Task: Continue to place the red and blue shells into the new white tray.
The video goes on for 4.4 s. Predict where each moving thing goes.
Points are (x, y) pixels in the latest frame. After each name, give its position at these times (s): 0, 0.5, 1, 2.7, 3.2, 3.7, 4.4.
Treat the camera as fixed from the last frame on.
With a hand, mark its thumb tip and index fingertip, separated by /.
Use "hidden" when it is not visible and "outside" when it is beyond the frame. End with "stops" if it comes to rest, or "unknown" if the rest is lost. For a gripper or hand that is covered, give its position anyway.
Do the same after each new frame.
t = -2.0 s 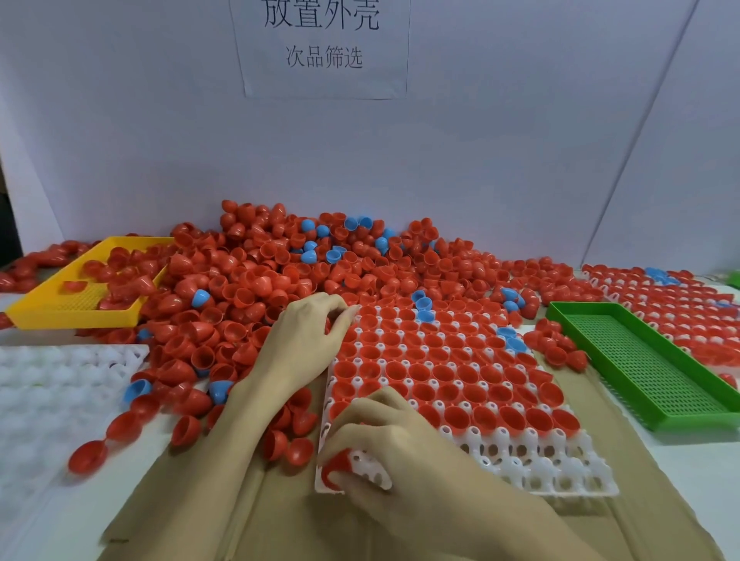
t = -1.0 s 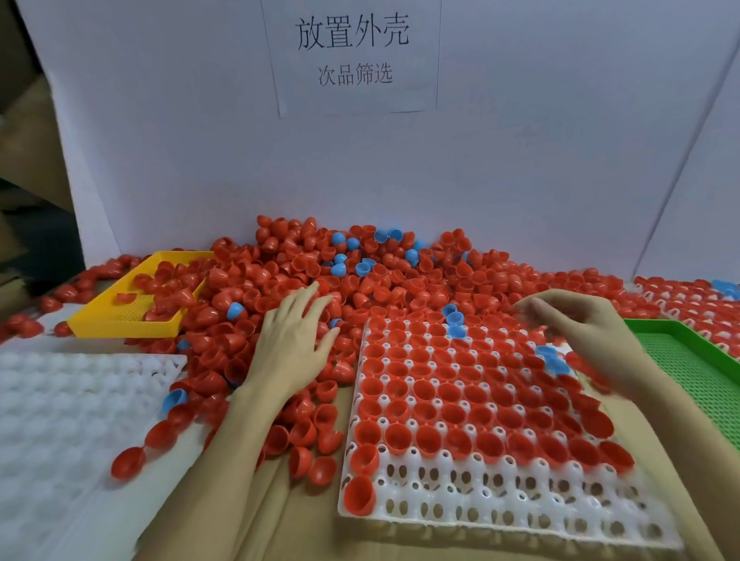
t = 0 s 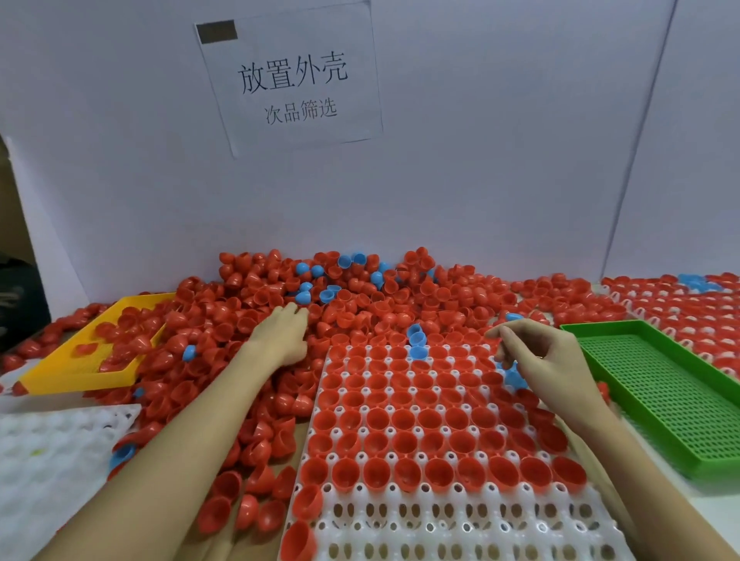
left hand: (302, 335)/(301, 319) (340, 328)/(342, 317) (374, 347)/(380, 348) outside/(407, 544) unknown
right hand: (503, 331)/(488, 338) (503, 328)/(488, 334) (460, 365)/(444, 333) (477, 353)/(475, 338) (486, 345)/(485, 330) (498, 340)/(491, 321) (410, 381)/(410, 375)

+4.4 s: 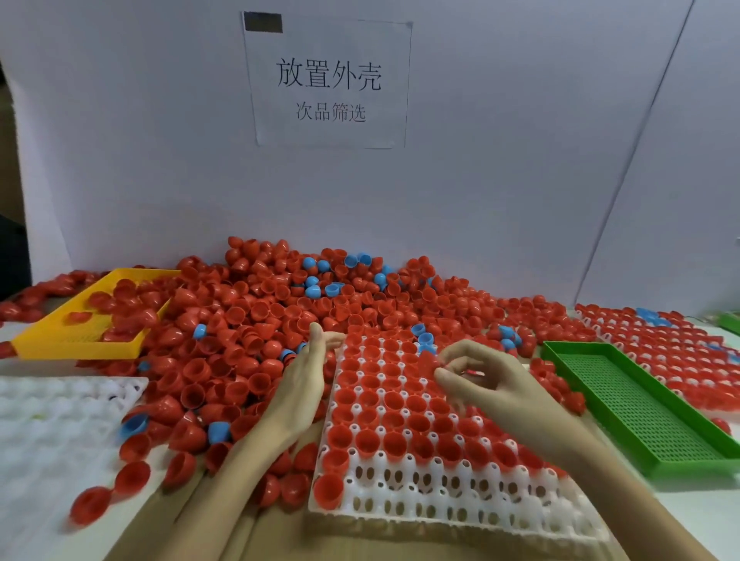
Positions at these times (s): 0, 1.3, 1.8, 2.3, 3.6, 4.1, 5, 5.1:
red plastic shell: (429, 364) (366, 506) stops
red plastic shell: hidden hidden hidden hidden (446, 363) (472, 360) hidden hidden
red plastic shell: hidden hidden hidden hidden hidden (396, 350) (298, 331) (297, 330)
left hand: (313, 321)/(353, 337) (290, 320)/(318, 341) (309, 366)/(318, 365) (373, 320)/(372, 343) (447, 361)/(448, 345) (420, 362)/(417, 348) (318, 329)/(311, 321) (315, 325)/(308, 318)
right hand: (437, 375)/(435, 370) (358, 465)/(364, 474) (508, 330)/(490, 352) (512, 335)/(498, 361) (489, 368)/(476, 335) (483, 364)/(472, 349) (417, 366)/(408, 361) (381, 361)/(377, 357)

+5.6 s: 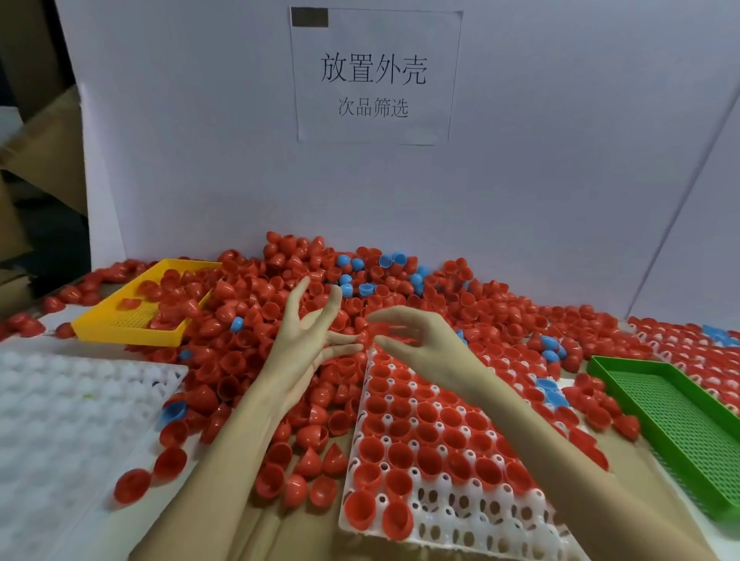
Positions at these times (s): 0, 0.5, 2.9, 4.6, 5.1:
left hand: (341, 287)/(311, 272) (408, 357)/(406, 324) (392, 369)/(379, 353) (422, 308)/(439, 291) (476, 330)/(482, 340)
right hand: (378, 337)/(368, 319) (420, 369)/(426, 364) (380, 471)/(367, 464) (546, 356)/(540, 356) (543, 354)/(535, 334)

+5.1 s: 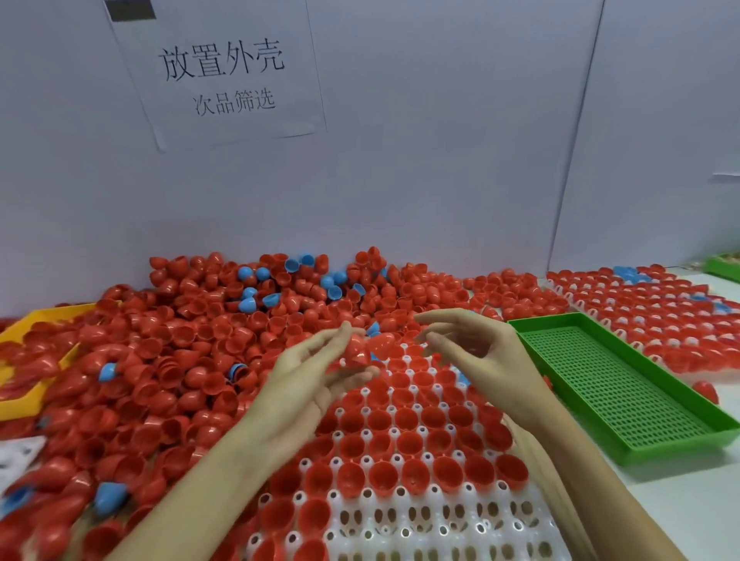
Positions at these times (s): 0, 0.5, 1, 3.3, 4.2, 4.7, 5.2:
red plastic shell: (357, 350) (390, 359) (400, 354) outside stops
red plastic shell: hidden (355, 356) (324, 399) (351, 525) stops
red plastic shell: hidden hidden hidden (360, 436) outside stops
left hand: (352, 328)/(367, 335) (361, 359)/(368, 347) (338, 345)/(353, 359) (319, 369)/(342, 368) (259, 344)/(278, 361) (280, 367)/(287, 367) (311, 295)/(319, 276)
right hand: (430, 337)/(419, 318) (399, 364)/(384, 349) (410, 345)/(390, 353) (373, 424)/(359, 420) (378, 435)/(380, 446) (460, 315)/(445, 343) (447, 328)/(444, 360)

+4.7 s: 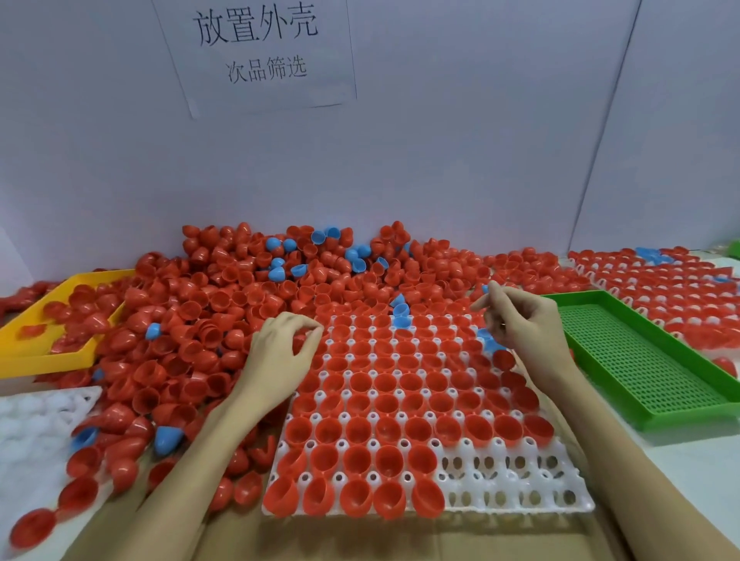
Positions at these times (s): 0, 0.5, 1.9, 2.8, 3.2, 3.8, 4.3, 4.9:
blue plastic shell: hidden hidden (371, 339) (426, 430) (425, 430) (408, 415) (300, 355) (209, 304)
red plastic shell: hidden hidden (384, 317) (417, 344) (453, 354) (474, 496) stops
left hand: (316, 329)/(321, 329) (339, 265)/(346, 247) (388, 300)/(397, 289) (436, 352)/(414, 320) (426, 424)/(428, 411) (409, 405)/(408, 406) (217, 332)/(225, 314) (294, 313)/(302, 309)
right hand: (492, 283)/(476, 310) (478, 296)/(474, 326) (460, 320)/(449, 292) (432, 353)/(423, 348) (463, 358)/(450, 353) (476, 491)/(464, 476) (460, 397)/(450, 404) (492, 285)/(477, 290)

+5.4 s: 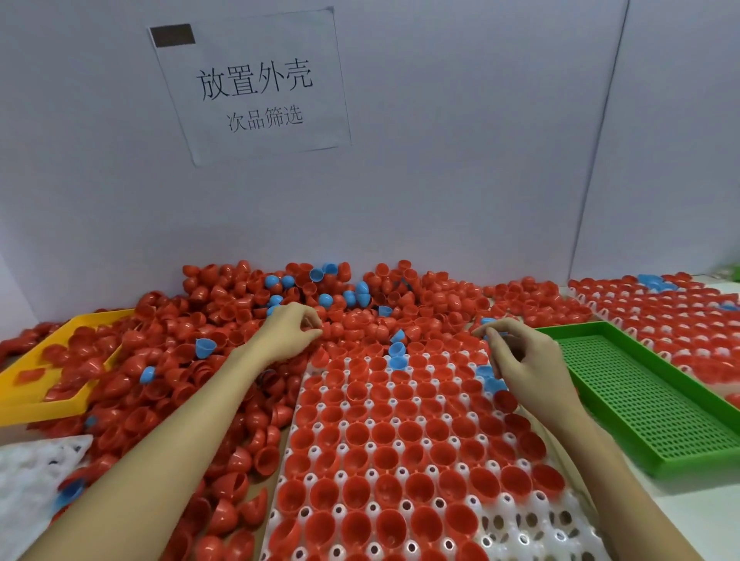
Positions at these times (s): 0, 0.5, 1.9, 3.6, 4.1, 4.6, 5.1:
red plastic shell: hidden (391, 380) (484, 417) outside stops
red plastic shell: hidden hidden hidden hidden hidden (444, 379) (488, 397)
left hand: (319, 331)/(320, 330) (382, 395)/(366, 360) (311, 380)/(308, 377) (289, 380)/(302, 369) unknown
right hand: (489, 333)/(475, 336) (432, 366)/(418, 344) (478, 422)/(465, 416) (473, 330)/(459, 350) unknown

